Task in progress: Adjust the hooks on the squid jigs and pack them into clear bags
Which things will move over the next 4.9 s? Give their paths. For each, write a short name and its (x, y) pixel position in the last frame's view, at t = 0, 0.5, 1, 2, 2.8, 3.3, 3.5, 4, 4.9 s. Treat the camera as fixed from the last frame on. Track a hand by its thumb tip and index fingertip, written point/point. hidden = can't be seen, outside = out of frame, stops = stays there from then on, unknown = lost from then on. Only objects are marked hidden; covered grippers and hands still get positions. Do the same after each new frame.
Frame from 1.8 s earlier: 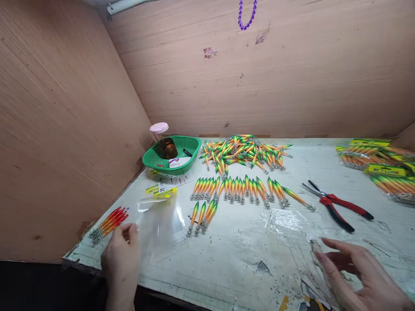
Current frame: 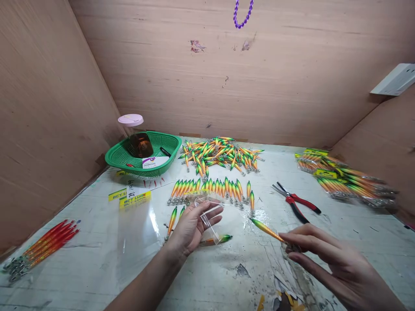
clear bag with yellow header: (211, 216) (214, 216) (217, 212) (202, 204) (206, 212) (211, 216) (211, 212) (195, 198) (199, 207)
green and orange squid jig: (268, 231) (241, 228) (223, 219) (196, 196) (198, 206) (203, 211) (205, 211) (186, 196) (192, 206)
green and orange squid jig: (217, 240) (217, 240) (216, 241) (214, 242) (230, 253) (221, 228) (216, 215) (192, 193) (197, 202)
green and orange squid jig: (193, 217) (193, 217) (193, 217) hidden hidden hidden hidden hidden (247, 235)
left hand: (208, 202)/(212, 203) (213, 204)/(215, 206) (213, 202)/(223, 199) (201, 197)/(207, 190) (200, 195)/(209, 193) (208, 200)/(217, 199) (210, 201)/(219, 201) (191, 188)/(199, 183) (196, 192)/(202, 188)
right hand: (293, 256)/(280, 237) (260, 265)/(247, 248) (247, 243)/(237, 232) (215, 245)/(213, 244) (222, 282)/(214, 278) unknown

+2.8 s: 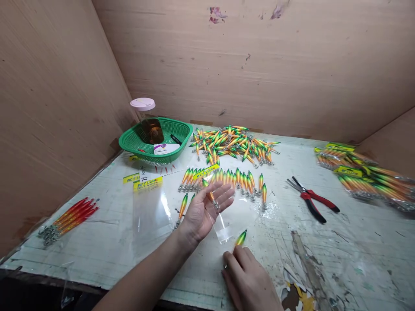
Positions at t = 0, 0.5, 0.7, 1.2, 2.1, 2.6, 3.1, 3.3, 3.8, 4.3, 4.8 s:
clear bag with yellow header: (217, 201) (223, 206) (223, 202) (207, 187) (210, 196) (220, 203) (218, 201) (218, 200) (215, 199) (218, 202) (220, 201)
green and orange squid jig: (210, 195) (215, 200) (217, 201) (198, 185) (204, 195) (212, 200) (211, 198) (210, 197) (206, 196) (209, 199) (210, 198)
green and orange squid jig: (239, 243) (233, 218) (229, 206) (204, 182) (208, 191) (217, 197) (215, 196) (215, 195) (211, 195) (213, 198) (215, 198)
green and orange squid jig: hidden hidden hidden hidden (264, 229) (225, 198) (224, 193) (226, 196) (215, 191) (217, 195) (219, 195)
green and orange squid jig: (215, 240) (215, 240) (215, 240) (215, 240) (215, 240) (215, 240) (215, 240) (215, 240) (215, 240) (222, 217) (228, 196)
left hand: (212, 185)/(222, 184) (220, 190)/(229, 190) (222, 191)/(232, 192) (203, 177)/(211, 173) (208, 181)/(214, 178) (219, 189)/(225, 189) (217, 188)/(222, 188) (217, 188)/(222, 188) (213, 186)/(220, 182) (218, 189)/(223, 186) (221, 192)/(227, 191)

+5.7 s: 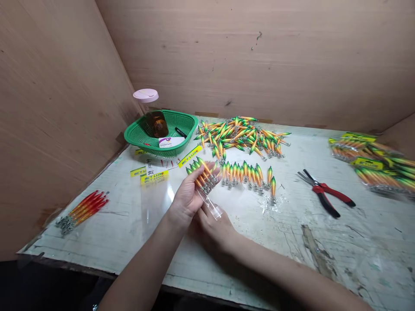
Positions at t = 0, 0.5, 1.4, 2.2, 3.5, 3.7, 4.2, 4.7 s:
clear bag with yellow header: (204, 179) (222, 192) (230, 194) (239, 227) (239, 223) (241, 223) (243, 234) (243, 232)
green and orange squid jig: (194, 179) (212, 193) (219, 198) hidden (230, 225) (232, 224) (232, 235) (231, 234)
green and orange squid jig: (198, 176) (217, 191) (225, 196) hidden (234, 224) (237, 223) (237, 234) (237, 233)
green and orange squid jig: (202, 174) (222, 189) (230, 194) hidden (239, 223) (241, 222) (242, 233) (241, 232)
green and orange squid jig: (207, 170) (226, 185) (235, 192) hidden (244, 223) (245, 221) (246, 232) (245, 232)
green and orange squid jig: hidden hidden (241, 191) hidden (249, 222) (250, 220) (251, 232) (250, 230)
left hand: (204, 169)/(208, 163) (225, 182)/(231, 180) (235, 192)/(239, 191) (244, 261)/(253, 227) (223, 259)/(223, 238) (228, 261)/(245, 256) (229, 265)/(239, 276) (230, 264)/(236, 274)

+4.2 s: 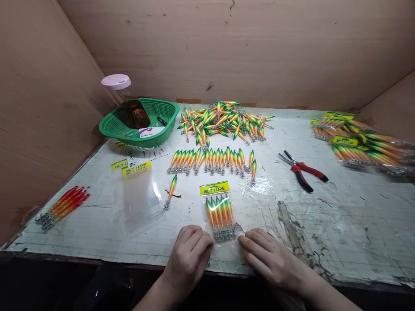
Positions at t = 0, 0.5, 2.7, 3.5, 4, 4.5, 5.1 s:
clear bag with yellow header: (220, 213) (220, 212) (353, 149) stops
clear bag with yellow header: (142, 196) (142, 196) (145, 183) (128, 188) (197, 176) (212, 178) (218, 178)
green and orange squid jig: (172, 189) (172, 189) (172, 189) (170, 190) (194, 195) (229, 202) (223, 180)
left hand: (206, 241)/(213, 249) (207, 240)/(212, 247) (165, 207)/(162, 203) (127, 189)/(130, 177) (203, 171)/(207, 174) (220, 179)/(222, 180) (220, 180)/(227, 183)
right hand: (248, 253)/(242, 256) (244, 237)/(240, 244) (246, 223)/(240, 205) (167, 210)/(166, 205) unknown

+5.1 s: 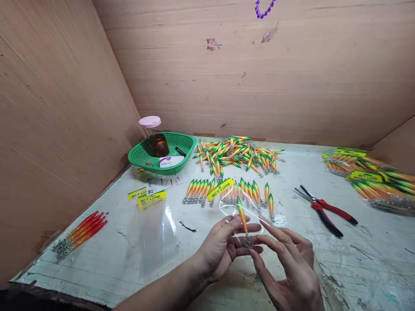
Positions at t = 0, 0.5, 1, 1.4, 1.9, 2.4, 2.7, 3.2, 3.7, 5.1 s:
clear bag with yellow header: (235, 213) (237, 219) (234, 214) (235, 217) (232, 221) (231, 216) (234, 216) (234, 223) (233, 220) (229, 221)
green and orange squid jig: (243, 217) (241, 216) (238, 224) (228, 222) (224, 221) (223, 220) (227, 220) (228, 221) (227, 220) (220, 220)
green and orange squid jig: (271, 205) (271, 205) (271, 205) (271, 205) (273, 204) (247, 250) (239, 218) (234, 220) (235, 218) (226, 218)
green and orange squid jig: (267, 193) (267, 193) (267, 193) (267, 193) (267, 193) (267, 193) (267, 193) (267, 193) (267, 193) (260, 249)
left hand: (242, 217)/(248, 221) (245, 222)/(248, 212) (232, 208)/(241, 203) (237, 214)/(248, 214) (225, 206)/(237, 206) (229, 210)/(239, 209) (233, 213)/(243, 212) (232, 211)/(238, 209) stops
right hand: (260, 249)/(257, 238) (265, 245)/(262, 232) (265, 246)/(261, 233) (257, 250)/(248, 234) (275, 218)/(272, 216) (263, 276)/(251, 265) (258, 248)/(248, 235) (290, 238)/(281, 227) (255, 249)/(253, 243) (286, 292)/(273, 278)

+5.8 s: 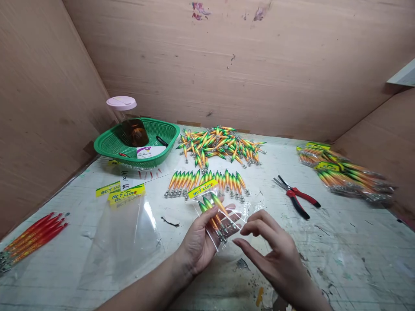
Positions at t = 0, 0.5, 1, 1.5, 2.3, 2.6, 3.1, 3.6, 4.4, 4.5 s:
clear bag with yellow header: (216, 214) (216, 214) (213, 212) (213, 211) (213, 211) (213, 210) (214, 212) (219, 212) (230, 233) (230, 233)
green and orange squid jig: (221, 208) (215, 209) (214, 209) (213, 208) (213, 208) (212, 208) (214, 210) (220, 213) hidden hidden
green and orange squid jig: (242, 182) (242, 183) (245, 240) (224, 212) (217, 204) (216, 204) (219, 207) (224, 211) hidden hidden
green and orange squid jig: (238, 185) (238, 185) (238, 185) (238, 185) (239, 186) (268, 233) (231, 213) (229, 207) hidden hidden
left hand: (218, 206)/(224, 201) (217, 204)/(221, 200) (216, 204)/(220, 200) (216, 204)/(220, 199) (215, 203)/(218, 198) (216, 203)/(219, 198) (219, 207)/(223, 204) (225, 211)/(233, 210) (233, 258)/(240, 230) (230, 261)/(226, 228)
right hand: (245, 231)/(248, 235) (249, 193)/(243, 191) (272, 282)/(262, 274) (247, 241)/(240, 238) (245, 199)/(241, 197) (296, 265)/(287, 250) (255, 243)/(245, 240) (250, 234)/(249, 232) (251, 249)/(246, 255) (254, 256)/(249, 259)

